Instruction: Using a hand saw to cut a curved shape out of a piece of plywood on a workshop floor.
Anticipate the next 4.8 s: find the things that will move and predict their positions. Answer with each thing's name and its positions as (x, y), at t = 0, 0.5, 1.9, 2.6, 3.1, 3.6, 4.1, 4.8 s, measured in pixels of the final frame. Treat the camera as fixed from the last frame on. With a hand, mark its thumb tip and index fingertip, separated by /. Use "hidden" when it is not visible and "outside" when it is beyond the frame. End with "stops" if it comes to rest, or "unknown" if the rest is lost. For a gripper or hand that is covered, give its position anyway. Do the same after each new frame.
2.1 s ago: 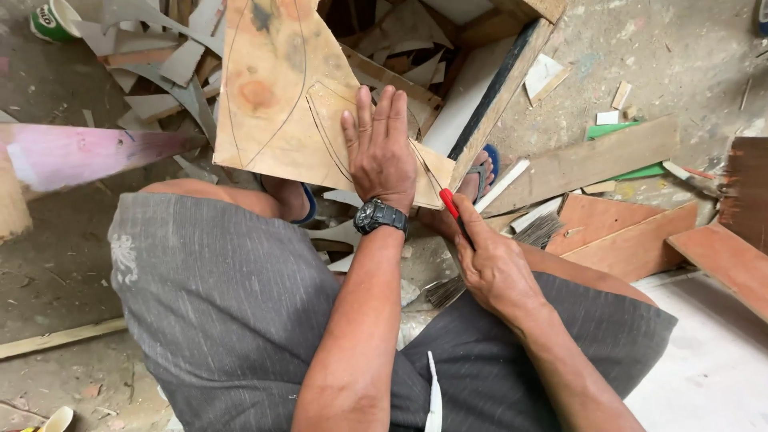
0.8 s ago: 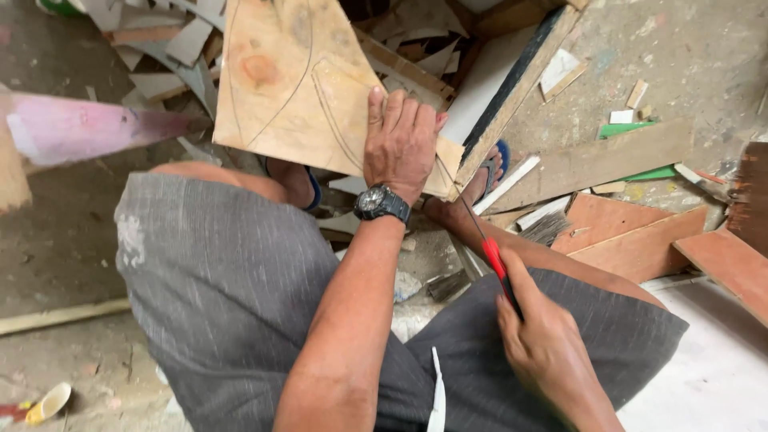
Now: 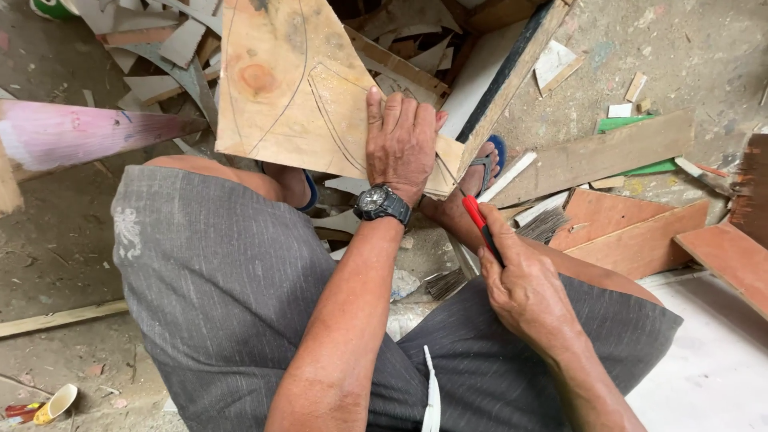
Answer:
red-handled hand saw: (469, 204) (504, 265) (496, 257) (502, 255) (461, 190) (461, 190) (477, 214) (467, 205)
left hand: (449, 112)/(422, 123) (444, 111)/(425, 123) (439, 109)/(422, 121) (441, 107)/(423, 122) (446, 104)/(421, 116) (462, 120)/(429, 124) stops
right hand: (485, 253)/(484, 203) (522, 332)/(523, 273) (509, 318)/(512, 262) (518, 318)/(522, 262) (472, 239)/(471, 193) (472, 237)/(470, 191) (490, 266)/(486, 213) (477, 254)/(476, 206)

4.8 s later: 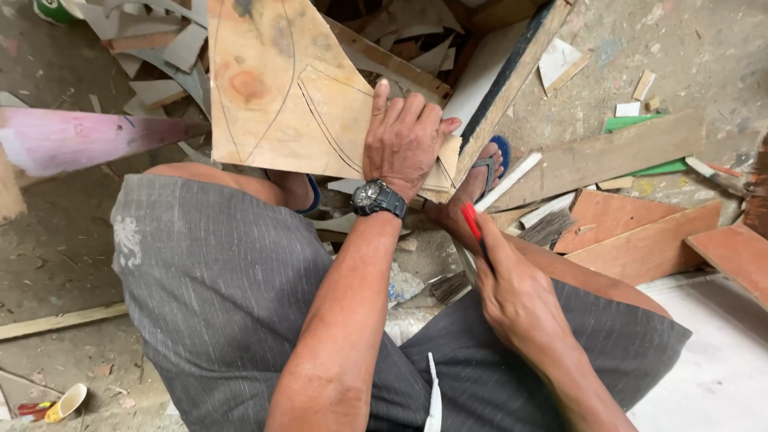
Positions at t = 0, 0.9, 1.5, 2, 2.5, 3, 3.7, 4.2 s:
red-handled hand saw: (467, 210) (501, 262) (465, 199) (499, 255) (490, 246) (462, 202) (461, 200) (481, 231)
right hand: (477, 261)/(476, 211) (514, 322)/(518, 267) (479, 243)/(474, 194) (514, 307)/(507, 255) (505, 295)/(499, 241) (473, 249)/(469, 202) (475, 242)/(467, 195) (490, 268)/(481, 219)

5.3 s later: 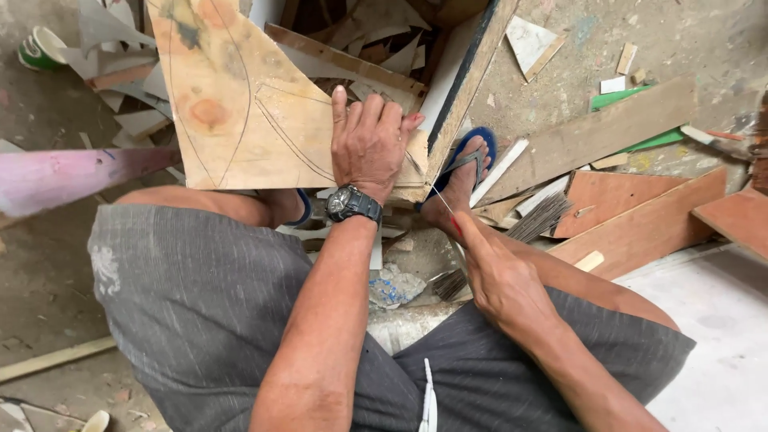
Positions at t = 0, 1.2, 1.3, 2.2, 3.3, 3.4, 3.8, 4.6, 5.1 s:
red-handled hand saw: (452, 220) (438, 201) (436, 200) (438, 196) (477, 238) (477, 239) (517, 251) (601, 360) (599, 335)
plywood piece with drawn curves: (252, 114) (253, 115) (252, 110) (256, 113) (262, 108) (268, 106) (266, 93) (271, 115) (279, 115)
left hand: (424, 114)/(395, 121) (428, 116)/(393, 125) (429, 117)/(393, 124) (420, 110)/(393, 121) (314, 108)/(300, 74) (257, 96)/(231, 66) (245, 141)/(185, 117) (169, 130)/(189, 143) (222, 172)/(244, 177)
right hand: (467, 261)/(459, 213) (453, 232)/(440, 189) (450, 234)/(439, 191) (459, 242)/(443, 196) (481, 277)/(485, 232) (481, 276)/(484, 229) (514, 293)/(527, 240) (575, 408)/(629, 362) (578, 386)/(625, 341)

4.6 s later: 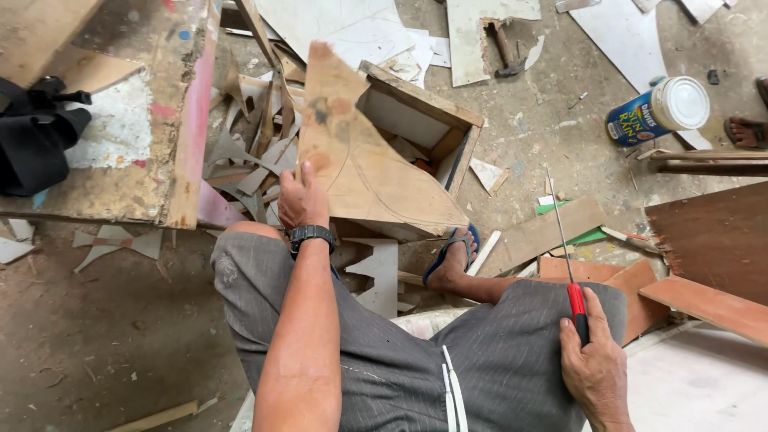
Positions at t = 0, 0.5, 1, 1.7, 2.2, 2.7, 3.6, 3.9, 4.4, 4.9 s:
red-handled hand saw: (572, 286) (567, 277) (573, 272) (588, 271) (580, 260) (562, 242) (417, 208) (414, 204) (421, 188) (421, 197)
plywood piece with drawn curves: (358, 162) (353, 172) (370, 197) (380, 196) (388, 195) (378, 193) (362, 182) (375, 185) (383, 179) (386, 184)
left hand: (305, 163)/(303, 179) (314, 201)/(319, 214) (366, 245)/(365, 254) (357, 176)/(348, 152) (344, 187)/(312, 162) (343, 207)/(332, 221) (340, 204)/(334, 212) (357, 216)/(361, 230) (364, 208)/(367, 221) (367, 212)/(367, 218)
right hand: (568, 322)/(590, 288) (566, 312)/(585, 281) (573, 307)/(589, 279) (586, 301)/(596, 278) (578, 289)/(590, 269) (560, 271)/(573, 251) (432, 235)/(432, 204) (434, 226)/(424, 197) (448, 207)/(431, 180) (449, 226)/(431, 191)

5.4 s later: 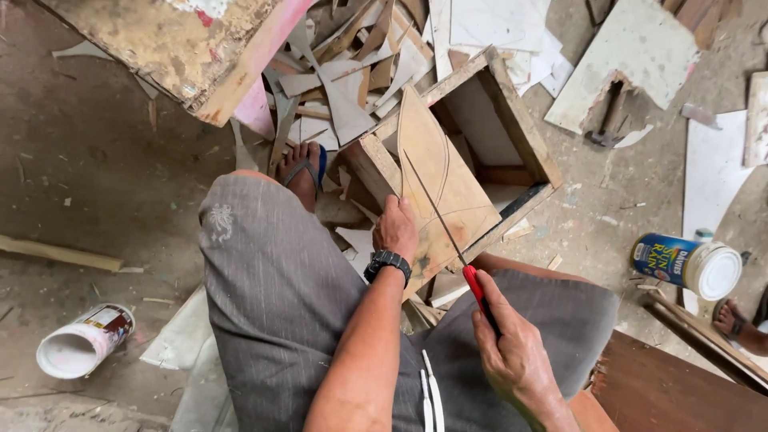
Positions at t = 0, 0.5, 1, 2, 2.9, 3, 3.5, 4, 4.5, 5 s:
red-handled hand saw: (467, 269) (465, 266) (465, 259) (466, 253) (465, 262) (467, 260) (464, 263) stops
left hand: (401, 198)/(402, 210) (396, 184)/(392, 199) (396, 175)/(391, 191) (385, 172)/(359, 171) (396, 176)/(373, 180) (397, 177)/(371, 179) (382, 161)/(355, 148) (458, 113)/(446, 64) (464, 138)/(461, 103) (460, 136)/(445, 122)
right hand: (478, 317)/(482, 269) (477, 313)/(479, 267) (480, 303)/(475, 259) (479, 297)/(476, 253) (481, 307)/(478, 261) (482, 304)/(478, 259) (479, 309)/(474, 263) stops

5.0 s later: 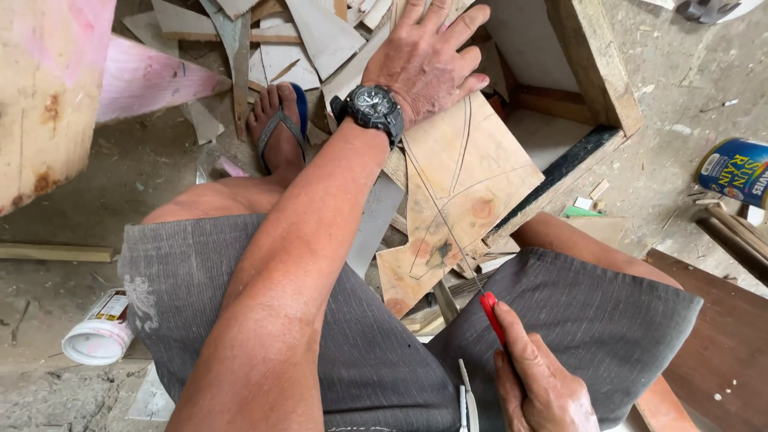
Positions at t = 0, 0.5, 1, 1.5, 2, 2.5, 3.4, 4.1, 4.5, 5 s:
red-handled hand saw: (486, 295) (487, 297) (481, 299) (487, 294) (446, 238) (464, 263) (478, 288) (456, 255) (454, 241) (445, 223)
right hand: (503, 357)/(503, 305) (507, 357)/(501, 304) (503, 362)/(499, 308) (505, 356)/(501, 303) (457, 295)/(457, 239) (478, 330)/(478, 271) (502, 350)/(492, 294) (471, 324)/(467, 258) (469, 301)/(465, 247) (461, 283)/(454, 225)

